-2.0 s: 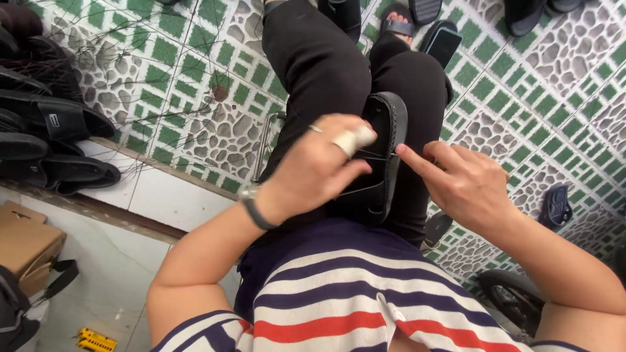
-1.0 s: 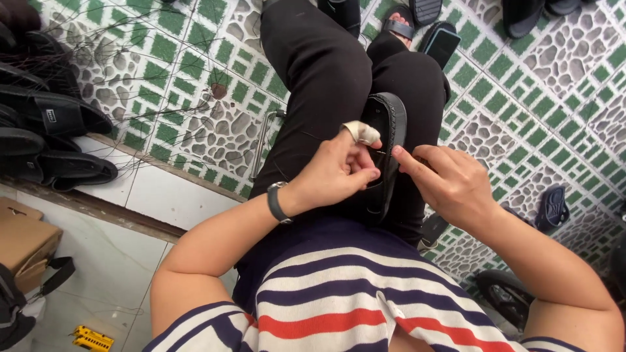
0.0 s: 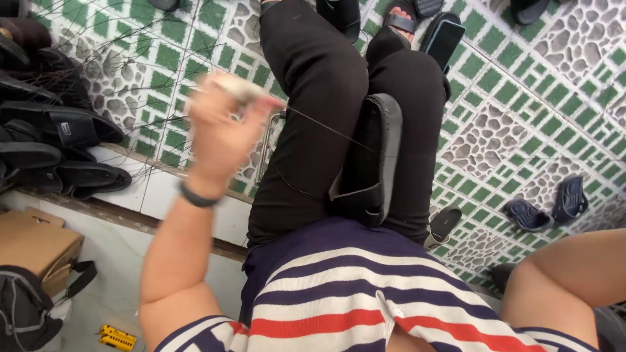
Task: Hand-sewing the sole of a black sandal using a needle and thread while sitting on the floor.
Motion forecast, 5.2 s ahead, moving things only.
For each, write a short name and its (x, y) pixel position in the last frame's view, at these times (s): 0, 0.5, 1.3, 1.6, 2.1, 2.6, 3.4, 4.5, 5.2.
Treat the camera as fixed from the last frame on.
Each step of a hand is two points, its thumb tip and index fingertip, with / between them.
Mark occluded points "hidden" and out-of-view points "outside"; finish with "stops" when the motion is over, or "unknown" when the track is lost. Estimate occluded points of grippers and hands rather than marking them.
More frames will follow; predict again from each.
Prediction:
wooden-handled sewing awl: (411, 172) (414, 178) (423, 157) (434, 164) (407, 160) (430, 170) hidden (426, 152) (410, 159)
black sewing thread: (328, 128) (374, 156) (337, 139) (306, 130) (320, 133) (393, 160) (348, 135) (324, 129) (313, 140)
left hand: (281, 102)/(269, 105) (375, 162)/(380, 166) (290, 124)/(296, 100) (376, 165)/(371, 137) (366, 164)/(374, 152) (391, 166)/(384, 125) (299, 109)/(290, 68) (262, 99)/(246, 84) (373, 179)/(370, 174)
right hand: (528, 149)/(524, 144) (407, 151)/(396, 141) (419, 159)/(397, 142) (415, 163)/(391, 140) (399, 161)/(392, 142) (435, 182)/(420, 156) (603, 119)/(603, 102) (418, 151)/(397, 135) (400, 159)/(398, 140)

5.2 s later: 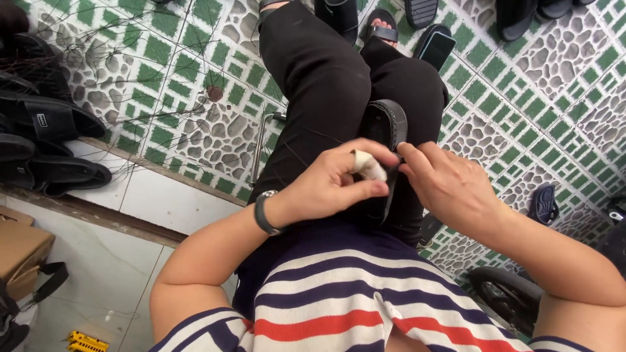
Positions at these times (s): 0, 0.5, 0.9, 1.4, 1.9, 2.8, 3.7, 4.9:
wooden-handled sewing awl: (416, 163) (425, 163) (433, 163) (406, 156) hidden hidden (431, 178) (406, 156)
black sewing thread: (323, 142) (405, 126) (331, 101) (369, 148) (408, 159) (342, 133) (378, 157) (374, 146)
left hand: (383, 183)/(379, 178) (371, 157)/(384, 141) (376, 170)/(374, 139) (367, 158)/(362, 128) (395, 171)/(399, 136) (213, 67)/(211, 54) (365, 144)/(364, 133) (375, 156)/(379, 135)
right hand: (406, 163)/(404, 144) (464, 171)/(449, 133) (427, 169)/(404, 146) (403, 158)/(396, 148) (481, 181)/(440, 150) (578, 163)/(574, 147) (418, 173)/(422, 155) (405, 163)/(400, 142)

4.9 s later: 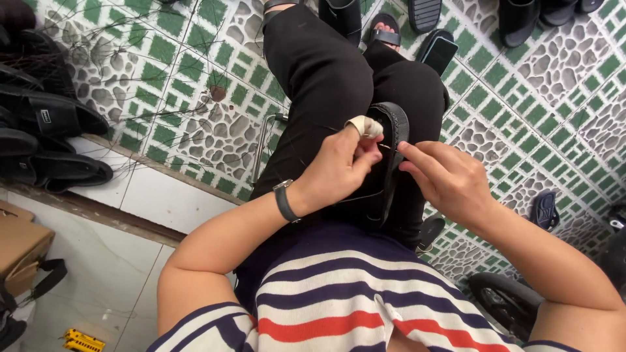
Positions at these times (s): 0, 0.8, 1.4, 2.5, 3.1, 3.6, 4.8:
wooden-handled sewing awl: (409, 156) (413, 162) (622, 88) (426, 150) (404, 146) (431, 155) hidden
black sewing thread: (377, 147) (380, 158) (362, 132) (351, 129) (376, 143) (382, 142) (346, 124)
left hand: (378, 156)/(381, 135) (389, 180)/(395, 125) (295, 94)/(282, 49) (278, 105)/(288, 86) (392, 167)/(360, 156) (392, 157)/(395, 131) (278, 83)/(263, 40)
right hand: (408, 164)/(402, 143) (398, 163)/(393, 160) (568, 129)/(576, 106) (423, 151)/(403, 134) (404, 154)/(398, 134) (429, 155)/(404, 135) outside/(613, 88)

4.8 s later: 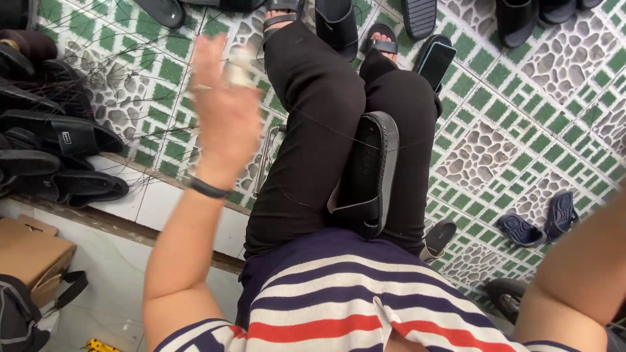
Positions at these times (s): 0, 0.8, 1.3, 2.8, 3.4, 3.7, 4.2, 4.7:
black slide sandal with stitched sole: (370, 174) (370, 174) (370, 174) (368, 177) (380, 184) (353, 188) stops
wooden-handled sewing awl: hidden (432, 146) (418, 155) hidden hidden hidden (420, 166) (415, 158)
black sewing thread: (333, 132) (384, 148) (356, 152) (404, 144) (379, 164) (333, 129) (382, 161) (350, 138)
left hand: (266, 95)/(247, 56) (371, 154)/(371, 140) (350, 158)/(349, 131) (378, 159)/(390, 128) (381, 168)/(379, 136) (219, 81)/(220, 83) (368, 162)/(382, 171) (360, 98)/(370, 91)
right hand: (614, 108)/(599, 86) (411, 150)/(416, 121) (419, 158)/(389, 137) (474, 173)/(431, 134) (391, 177)/(392, 171) (550, 146)/(566, 118) (419, 148)/(416, 147) (410, 144)/(390, 138)

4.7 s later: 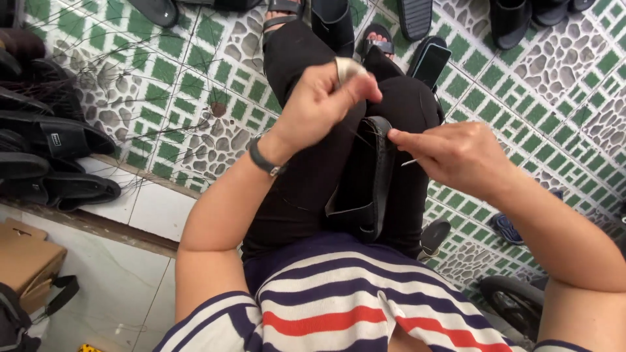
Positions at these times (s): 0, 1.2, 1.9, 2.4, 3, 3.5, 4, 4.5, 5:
black slide sandal with stitched sole: (365, 179) (366, 187) (426, 207) (409, 174) (413, 161) (401, 130) (418, 149) (425, 160) (428, 147)
wooden-handled sewing awl: (421, 158) (452, 155) (458, 182) (427, 180) (436, 168) (439, 152) (440, 159) (441, 156) (436, 154)
black sewing thread: (362, 135) (374, 153) hidden hidden (323, 163) (344, 145) (409, 194) (321, 178) (323, 174)
left hand: (374, 96)/(383, 90) (391, 177)/(377, 126) (429, 216)/(450, 169) (379, 179)/(431, 146) (398, 203)/(408, 170) (217, 143)/(214, 140) (404, 199)/(408, 185) (413, 185)/(420, 176) (421, 182)/(426, 146)
right hand: (416, 145)/(397, 138) (426, 164)/(410, 141) (461, 186)/(462, 160) (420, 184)/(427, 156) (430, 175)/(440, 147) (433, 168)/(443, 138) (431, 166)/(445, 148) (430, 162)/(446, 141) (437, 163)/(439, 145)

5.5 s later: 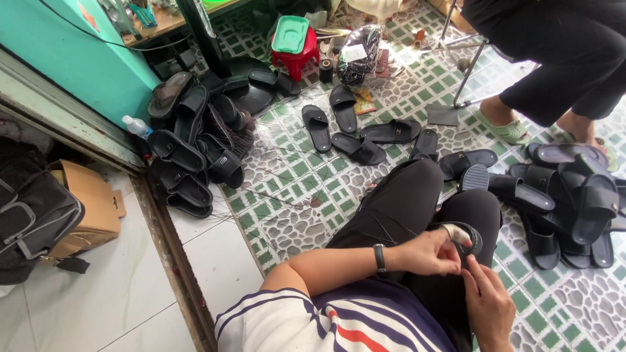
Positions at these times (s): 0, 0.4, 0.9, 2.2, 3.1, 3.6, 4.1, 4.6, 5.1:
black slide sandal with stitched sole: (468, 241) (465, 245) (464, 237) (453, 242) (456, 269) (443, 275) (439, 268) (439, 268) (444, 274)
wooden-handled sewing awl: (469, 266) (470, 270) (469, 268) (492, 323) (447, 311) (458, 308) (469, 306) (464, 292) (469, 302)
black sewing thread: (391, 229) (393, 228) (390, 233) (464, 280) (440, 270) (468, 297) (451, 255) (415, 236) (412, 220)
left hand: (452, 267)/(465, 242) (448, 268)/(464, 241) (454, 262)/(462, 246) (444, 265)/(465, 261) (436, 268)/(431, 256) (427, 268)/(433, 252) (466, 235)/(464, 245) (379, 167)/(389, 148) (440, 292)/(468, 251)
right hand: (467, 273)/(471, 259) (466, 273)/(473, 261) (464, 270)/(473, 258) (476, 325)/(472, 291) (447, 317)/(453, 316) (488, 334)/(515, 321) (471, 294)/(461, 276) (469, 296)/(466, 279) (469, 302)/(460, 280)

